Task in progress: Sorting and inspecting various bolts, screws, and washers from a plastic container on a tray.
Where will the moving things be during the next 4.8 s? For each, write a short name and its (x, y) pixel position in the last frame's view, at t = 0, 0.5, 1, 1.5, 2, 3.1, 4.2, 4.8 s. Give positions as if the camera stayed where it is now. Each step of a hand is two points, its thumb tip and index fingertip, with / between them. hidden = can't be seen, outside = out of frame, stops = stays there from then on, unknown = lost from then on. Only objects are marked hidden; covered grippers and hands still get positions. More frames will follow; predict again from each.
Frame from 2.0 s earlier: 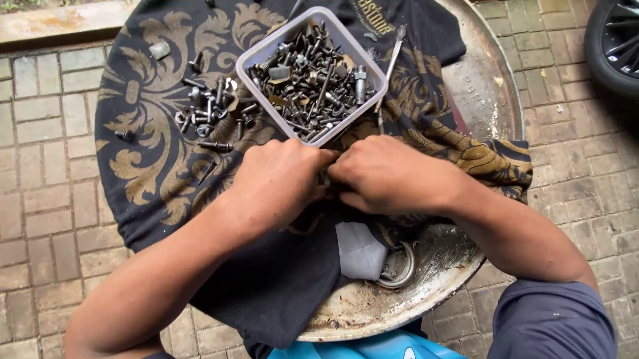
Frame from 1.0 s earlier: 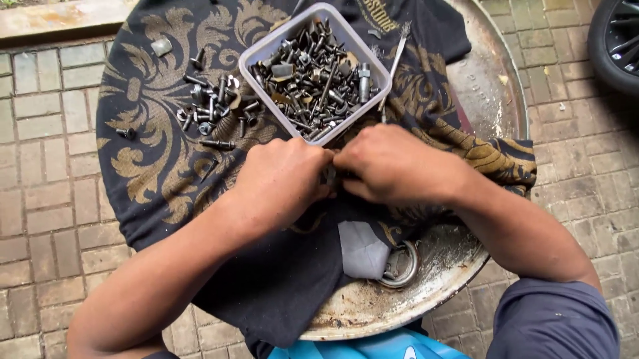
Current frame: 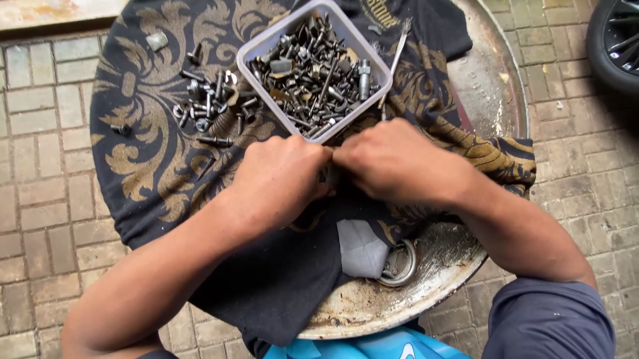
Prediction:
right hand: (351, 169)/(351, 174) (348, 169)/(355, 170) (349, 165)/(353, 163) (349, 171)/(355, 166) (347, 175)/(354, 173) (355, 195)/(338, 189) (344, 173)/(342, 164) (345, 186)/(353, 182)

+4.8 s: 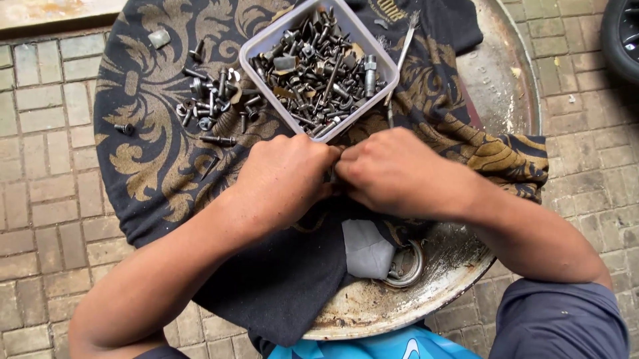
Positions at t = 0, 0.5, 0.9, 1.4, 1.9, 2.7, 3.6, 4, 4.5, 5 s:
small gray sandpaper strip: (329, 177) (330, 178) (335, 177) (334, 176) (335, 178) (333, 178) (342, 175) stops
right hand: (350, 185)/(358, 180) (352, 195)/(358, 180) (351, 179)/(359, 171) (352, 182)/(361, 171) (352, 188)/(359, 177) (350, 190)/(354, 183) (353, 179)/(357, 173) (354, 161)/(359, 161) (355, 167)/(356, 165) (355, 172)/(356, 168)

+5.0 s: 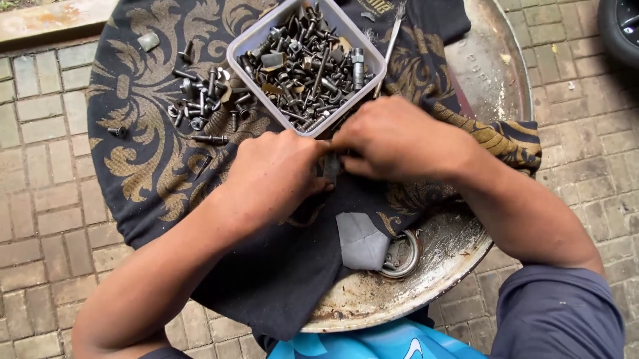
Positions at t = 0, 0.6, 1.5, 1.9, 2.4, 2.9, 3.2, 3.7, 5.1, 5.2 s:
washer-head Phillips screw: hidden hidden (326, 155) (340, 156) (350, 141) (330, 182) (317, 207) (322, 178) (329, 96) (327, 95)
small gray sandpaper strip: (330, 168) (327, 167) (331, 167) (329, 166) (326, 180) stops
left hand: (319, 184)/(319, 156) (313, 183)/(316, 155) (321, 182)/(315, 154) (326, 181)/(320, 156) (325, 123)/(336, 112) (303, 82)/(284, 16) (256, 28)/outside (258, 35)/outside (333, 106)/(295, 16) (331, 103)/(291, 9)
right hand: (345, 164)/(347, 160) (345, 175)/(349, 164) (334, 145)/(324, 150) (345, 156)/(334, 151) (357, 142)/(344, 134) (320, 160)/(310, 155) (324, 202)/(318, 197) (330, 174)/(317, 172) (338, 92)/(326, 82) (339, 89)/(327, 81)

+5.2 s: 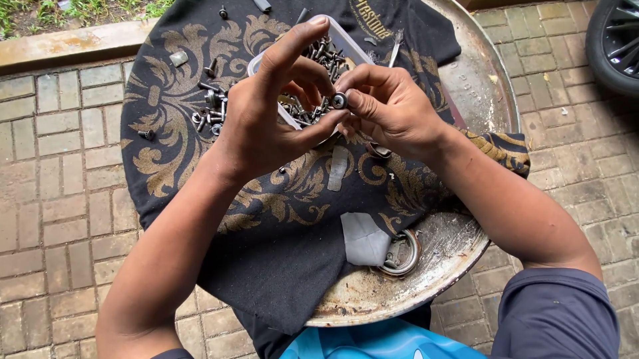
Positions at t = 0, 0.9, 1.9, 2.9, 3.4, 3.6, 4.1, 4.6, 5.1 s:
washer-head Phillips screw: (338, 101) (338, 79) (310, 54) (319, 61) (341, 79) (344, 82) (350, 94) stops
small gray sandpaper strip: (337, 169) (337, 169) (339, 172) (351, 127) (371, 93) (365, 100) stops
left hand: (341, 109)/(315, 29) (337, 86)/(339, 65) (312, 61)/(310, 46) (321, 66)/(321, 59) (340, 88)/(340, 83) (344, 91)/(343, 84) (344, 99)/(351, 87) (344, 104)/(349, 93) (348, 99)/(352, 94)
right hand: (349, 97)/(338, 91) (349, 90)/(332, 78) (331, 188)/(350, 167) (359, 132)/(354, 129) (372, 79)/(352, 76) (360, 94)/(354, 69) (366, 90)/(367, 85) (359, 91)/(364, 87) (360, 88)/(362, 86)

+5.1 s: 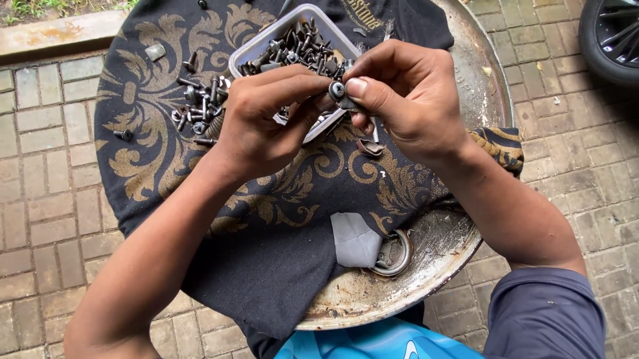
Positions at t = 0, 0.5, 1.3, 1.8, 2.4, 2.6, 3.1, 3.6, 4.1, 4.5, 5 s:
washer-head Phillips screw: (337, 90) (339, 105) (336, 104) (337, 108) (337, 96) (343, 106) (340, 91) (344, 99) (340, 93) (343, 96) (339, 93)
left hand: (333, 96)/(338, 90) (334, 108)/(340, 113) (335, 111)/(332, 101) (337, 114)/(336, 103) (335, 100)/(335, 94) (339, 110)/(341, 100) (330, 91)/(332, 86) (336, 103)/(341, 97) (336, 100)/(342, 95) (338, 103)/(344, 94) (334, 99)/(341, 89)

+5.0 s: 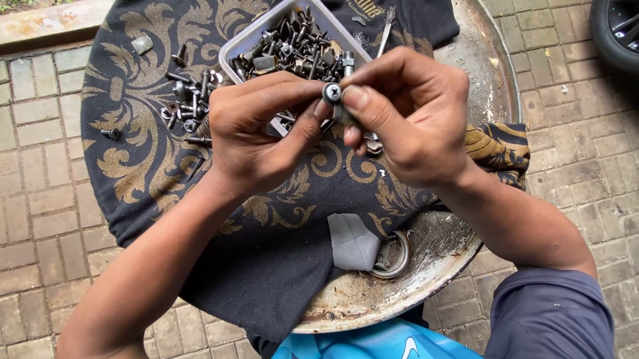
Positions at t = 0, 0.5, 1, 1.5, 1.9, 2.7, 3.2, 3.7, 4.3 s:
washer-head Phillips screw: (332, 94) (339, 99) (333, 96) (335, 98) (337, 104) (331, 108) (336, 113) (334, 132) (308, 91)
left hand: (328, 101)/(335, 90) (336, 108)/(336, 94) (331, 103)/(330, 93) (334, 108)/(326, 97) (329, 108)/(327, 98) (322, 114)/(328, 96) (322, 115)/(330, 102) (325, 135)/(336, 129) (305, 96)/(300, 88)
right hand: (346, 91)/(346, 87) (352, 85)/(355, 78) (347, 97)/(350, 90) (351, 91)/(357, 85) (354, 92)/(362, 87) (346, 106)/(350, 99) (350, 99)/(356, 93) (343, 107)/(347, 101) (332, 159)/(343, 163)

